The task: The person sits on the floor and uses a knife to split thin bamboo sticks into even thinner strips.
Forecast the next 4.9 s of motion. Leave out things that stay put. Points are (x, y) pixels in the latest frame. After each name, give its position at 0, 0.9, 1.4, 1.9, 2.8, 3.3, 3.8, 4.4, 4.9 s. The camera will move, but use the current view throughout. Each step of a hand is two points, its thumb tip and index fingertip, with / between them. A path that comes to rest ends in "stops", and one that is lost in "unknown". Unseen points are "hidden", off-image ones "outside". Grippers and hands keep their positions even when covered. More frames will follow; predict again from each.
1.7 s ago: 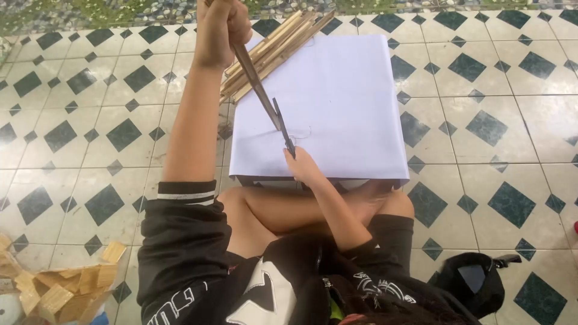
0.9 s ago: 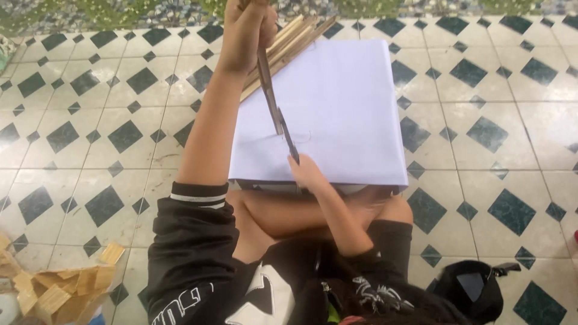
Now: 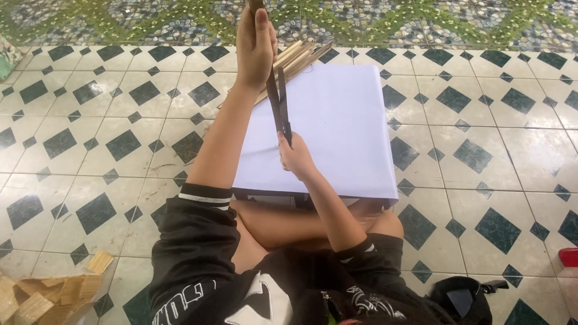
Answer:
flat dark bamboo strip: (271, 83) (286, 95) (285, 96) (282, 96) (288, 99) (287, 103) (282, 98) (274, 92) (276, 94)
black-handled knife: (285, 119) (298, 115) (297, 114) (295, 115) (301, 115) (300, 128) (297, 157) (298, 158) (305, 165)
left hand: (262, 13)/(275, 13) (289, 20)/(294, 2) (282, 17)/outside (274, 22)/(285, 17) (287, 21)/(299, 7) (283, 26)/(295, 20) (277, 23)/(290, 37) (262, 17)/(278, 12) (261, 18)/(276, 6)
right hand: (279, 133)/(280, 143) (291, 125)/(295, 137) (290, 124)/(292, 136) (290, 126)/(291, 138) (297, 127)/(300, 140) (296, 138)/(298, 150) (294, 163)/(294, 177) (296, 164)/(300, 177) (306, 175)/(310, 186)

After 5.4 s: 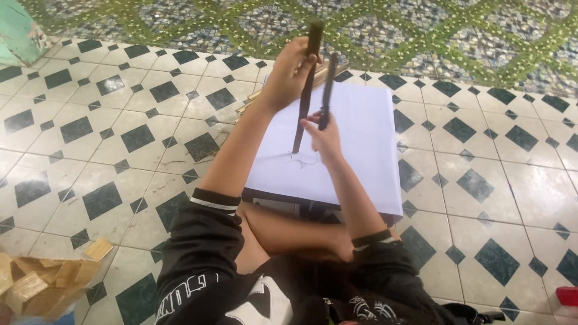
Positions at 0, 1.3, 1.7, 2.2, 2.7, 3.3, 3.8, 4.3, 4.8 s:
flat dark bamboo strip: (307, 90) (255, 112) (260, 91) (266, 98) (274, 103) (274, 102) (275, 103) (274, 109) (279, 113)
black-handled knife: (325, 107) (310, 204) (350, 230) (345, 221) (299, 128) (288, 126) (290, 138) (290, 138) (292, 128)
left hand: (316, 58)/(321, 63) (211, 52)/(238, 42) (247, 21)/(259, 48) (259, 34)/(269, 58) (256, 37)/(271, 64) (261, 39)/(275, 65) (273, 43)/(285, 68) (268, 49)/(279, 71) (273, 51)/(286, 71)
right hand: (303, 122)/(314, 116) (314, 221)/(309, 226) (347, 244)/(344, 253) (343, 239)/(338, 237) (306, 133)/(295, 142) (292, 134)/(290, 148) (296, 148)/(292, 160) (294, 146)/(289, 159) (297, 134)/(289, 150)

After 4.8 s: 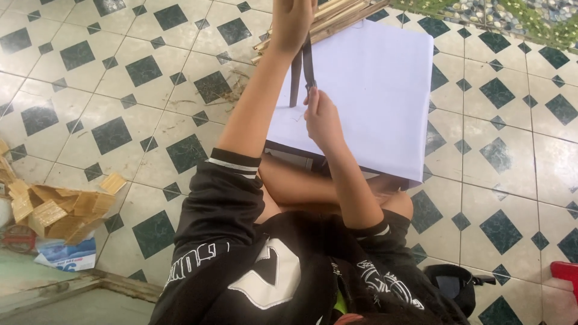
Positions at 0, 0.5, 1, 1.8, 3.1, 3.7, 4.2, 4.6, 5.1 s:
flat dark bamboo strip: (297, 61) (298, 67) (299, 71) (303, 73) (306, 73) (305, 77) (304, 71) (296, 70) (291, 79)
black-handled knife: (311, 81) (312, 85) (307, 94) (313, 87) (319, 86) (310, 105) (312, 89) (308, 89) (309, 83)
left hand: outside/(310, 6) outside/(315, 10) outside/(315, 8) outside/(319, 4) outside/(330, 15) outside/(326, 11) outside/(327, 7) outside outside/(332, 6)
right hand: (316, 89)/(305, 106) (319, 92)/(305, 108) (311, 108)/(305, 120) (319, 95)/(307, 112) (324, 96)/(313, 114) (313, 118)/(308, 131) (316, 99)/(305, 115) (309, 100)/(311, 113) (314, 89)/(307, 109)

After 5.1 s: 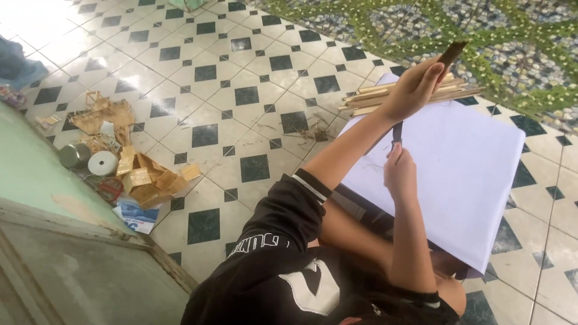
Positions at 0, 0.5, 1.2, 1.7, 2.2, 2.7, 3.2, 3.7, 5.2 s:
flat dark bamboo strip: (387, 130) (386, 124) (386, 116) (399, 129) (404, 141) (389, 123) (379, 123) (391, 126) hidden
black-handled knife: (396, 139) (393, 137) (388, 149) (395, 144) (388, 150) (385, 156) (374, 169) (381, 164) (387, 156)
left hand: (439, 68)/(442, 84) (420, 57)/(427, 72) (417, 48)/(424, 61) (424, 70)/(424, 99) (444, 86)/(442, 109) (396, 72)/(400, 90) (378, 71)/(373, 98) (398, 75)/(400, 99) unknown
right hand: (399, 146)/(387, 160) (393, 146)/(386, 159) (389, 158)/(383, 167) (392, 152)/(389, 167) (387, 154)/(385, 166) (387, 167)/(374, 176) (374, 180)/(366, 185) (384, 174)/(368, 180) (387, 165)/(371, 178)

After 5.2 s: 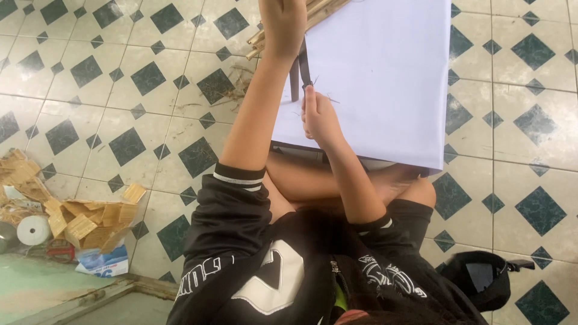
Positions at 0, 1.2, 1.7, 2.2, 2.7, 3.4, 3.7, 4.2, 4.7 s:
black-handled knife: (306, 80) (306, 89) (303, 83) (303, 92) (305, 87) (310, 83) (310, 105) (311, 87) (311, 82)
right hand: (310, 90)/(301, 112) (308, 99)/(302, 119) (304, 97)/(299, 117) (306, 99)/(300, 119) (309, 98)/(304, 119) (312, 95)/(306, 115) (315, 112)/(309, 132) (315, 100)/(308, 119) (315, 93)/(310, 115)

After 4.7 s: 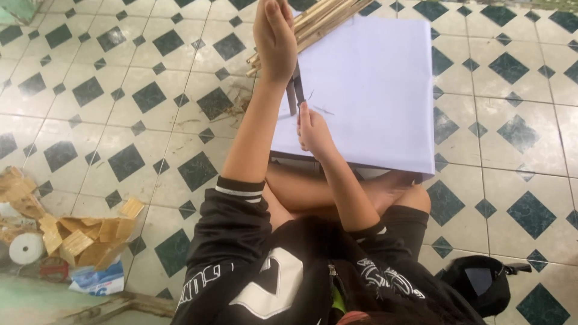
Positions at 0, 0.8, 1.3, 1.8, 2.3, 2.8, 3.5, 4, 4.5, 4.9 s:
black-handled knife: (301, 97) (302, 105) (305, 98) (301, 109) (304, 122) (305, 116) (300, 114) (300, 100) (300, 101) (306, 102)
left hand: (268, 9)/(290, 19) (269, 8)/(292, 20) (272, 5)/(294, 23) (253, 3)/(280, 16) (258, 4)/(284, 15) (263, 3)/(291, 19) (253, 15)/(281, 24) (257, 14)/(284, 19) (251, 16)/(279, 23) (274, 15)/(298, 31)
right hand: (304, 107)/(300, 127) (307, 117)/(304, 138) (309, 107)/(306, 130) (306, 116)/(304, 137) (307, 126)/(306, 145) (309, 126)/(307, 147) (305, 117)/(299, 138) (304, 111)/(301, 130) (302, 110)/(304, 127) (307, 112)/(305, 126)

